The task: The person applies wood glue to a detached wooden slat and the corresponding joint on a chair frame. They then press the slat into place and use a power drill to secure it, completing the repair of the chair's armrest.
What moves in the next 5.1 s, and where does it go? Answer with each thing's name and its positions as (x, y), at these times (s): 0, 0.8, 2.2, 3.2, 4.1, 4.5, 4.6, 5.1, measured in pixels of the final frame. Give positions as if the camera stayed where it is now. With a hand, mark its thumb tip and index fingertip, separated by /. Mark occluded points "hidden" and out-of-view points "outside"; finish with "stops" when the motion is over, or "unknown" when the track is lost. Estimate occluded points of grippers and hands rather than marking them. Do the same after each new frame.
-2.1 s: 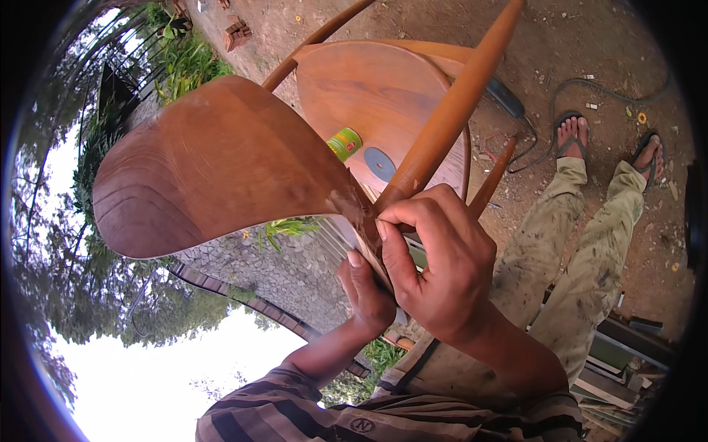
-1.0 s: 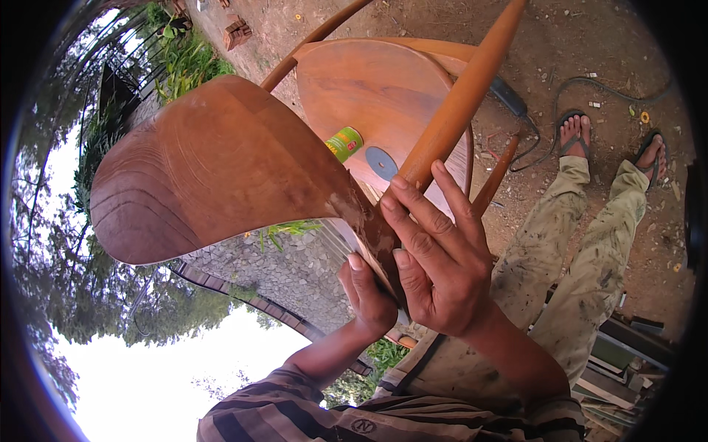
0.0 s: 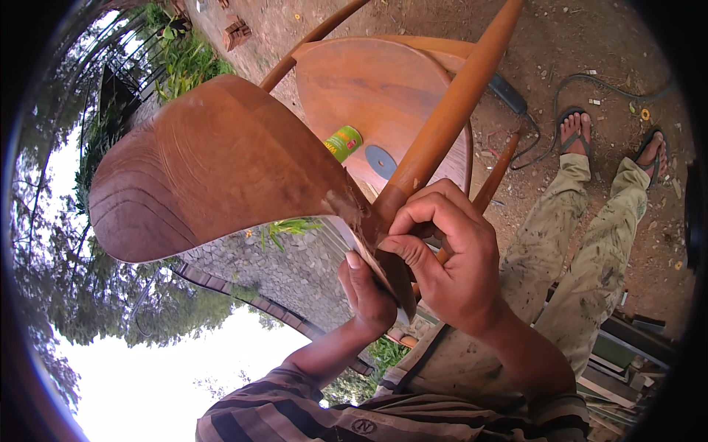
red nozzle cap with black tip: hidden hidden (283, 195) (283, 195) (283, 195) (283, 195) (283, 195) (291, 182)
left hand: (347, 257)/(391, 225) (345, 255)/(383, 226) (376, 200)/(411, 166) (411, 260)/(433, 252) (427, 283)/(447, 265) (416, 289)/(438, 262) (411, 266)/(427, 237) (357, 134)/(346, 135)
right hand: (386, 240)/(396, 217) (384, 232)/(389, 222) (522, 296)/(522, 274) (595, 328)/(604, 306) (561, 307)/(571, 294) (567, 316)/(578, 300) (580, 333)/(594, 314) (536, 417)/(545, 410)

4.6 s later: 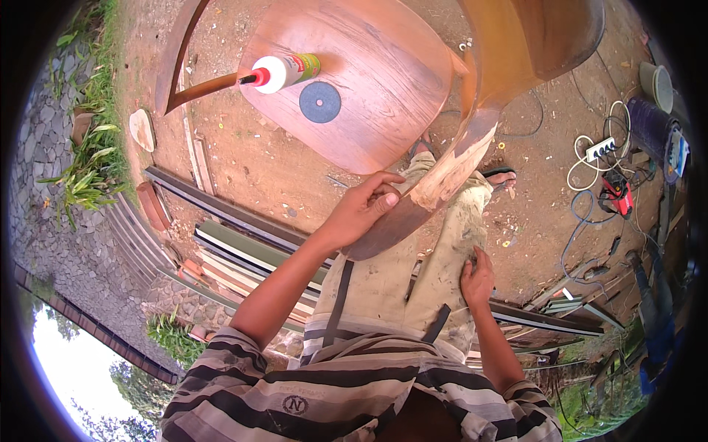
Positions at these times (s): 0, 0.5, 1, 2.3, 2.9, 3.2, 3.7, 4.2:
white and green glue bottle: (287, 71) (279, 71) (257, 231) outside outside outside outside outside
red nozzle cap with black tip: (258, 77) (265, 69) (236, 225) outside outside outside outside outside
left hand: (395, 190)/(392, 171) (320, 66)/(294, 64) (292, 180)/(267, 166) (342, 434)/(323, 434) outside outside (316, 438)/outside (295, 413)/(278, 424)
right hand: (471, 264)/(477, 250) (437, 353)/(440, 347) (425, 333)/(428, 326) outside outside outside outside outside

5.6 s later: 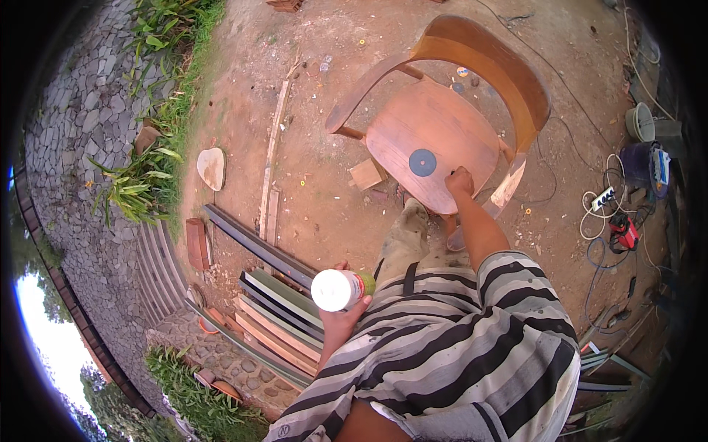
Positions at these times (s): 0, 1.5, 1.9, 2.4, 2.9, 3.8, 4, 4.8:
white and green glue bottle: (343, 288) (359, 213) (353, 240) (333, 267) (483, 259) (530, 208) (531, 204) (541, 215)
left hand: (370, 298)/(340, 269) (311, 235)/(373, 177) (287, 243)/(378, 202) (272, 263)/(356, 231) (468, 282)/(476, 217) (478, 197)/(474, 205) stops
right hand: (451, 176)/(457, 172) (505, 264)/(502, 248) (497, 230)/(492, 210) (449, 292)/(438, 269) (495, 298)/(516, 235) (545, 232)/(540, 188) (547, 228)/(538, 184) (555, 243)/(550, 194)

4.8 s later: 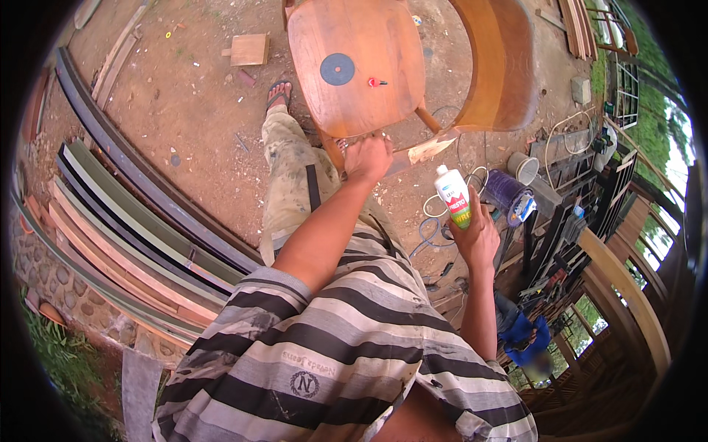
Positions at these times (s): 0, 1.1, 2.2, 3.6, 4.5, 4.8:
white and green glue bottle: (454, 197) (446, 190) (443, 179) (439, 177) (444, 182) (458, 196)
right hand: (454, 226)/(475, 186) (445, 219)/(468, 181) (446, 207)/(462, 168) (444, 205)/(458, 165) (446, 209)/(464, 173) (452, 214)/(473, 189)

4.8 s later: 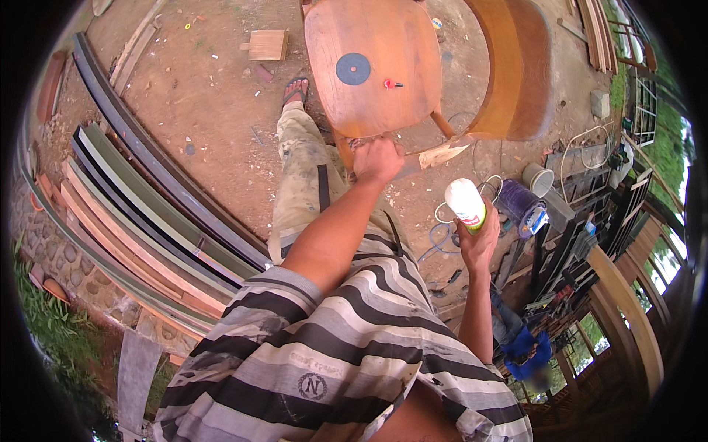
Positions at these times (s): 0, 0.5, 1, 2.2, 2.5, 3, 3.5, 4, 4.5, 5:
white and green glue bottle: (467, 204) (485, 231) (496, 236) (473, 187) (454, 190) (452, 188) (454, 199) (467, 191) (467, 196) (461, 190)
left hand: (395, 147)/(386, 150) (394, 145)/(384, 144) (396, 146)/(387, 146) (393, 144)/(384, 144) (394, 145)/(384, 145) (391, 143)/(380, 143) (390, 139)/(378, 138) (395, 136)/(385, 136) stops
right hand: (460, 222)/(483, 198) (471, 229)/(499, 208) (461, 230)/(505, 208) (458, 214)/(492, 186) (448, 219)/(472, 191) (448, 216)/(471, 189) (456, 219)/(478, 208) (478, 210)/(492, 206) (475, 210)/(500, 210) (470, 200)/(491, 197)

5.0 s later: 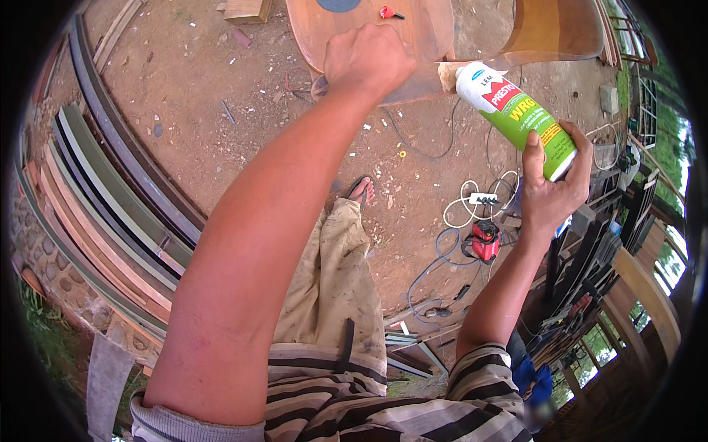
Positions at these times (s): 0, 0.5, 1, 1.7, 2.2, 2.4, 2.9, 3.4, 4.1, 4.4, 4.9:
white and green glue bottle: (515, 118) (518, 116) (531, 114) (519, 116) (528, 115) (520, 112) (518, 114) (517, 116) (522, 130) stops
right hand: (534, 133)/(566, 126) (539, 137)/(568, 128) (542, 134)/(569, 124) (538, 136)/(567, 126) (550, 136)/(582, 135) (545, 132)/(574, 127) (544, 133)/(573, 129) (544, 137)/(570, 133) (544, 153)/(566, 151) stops

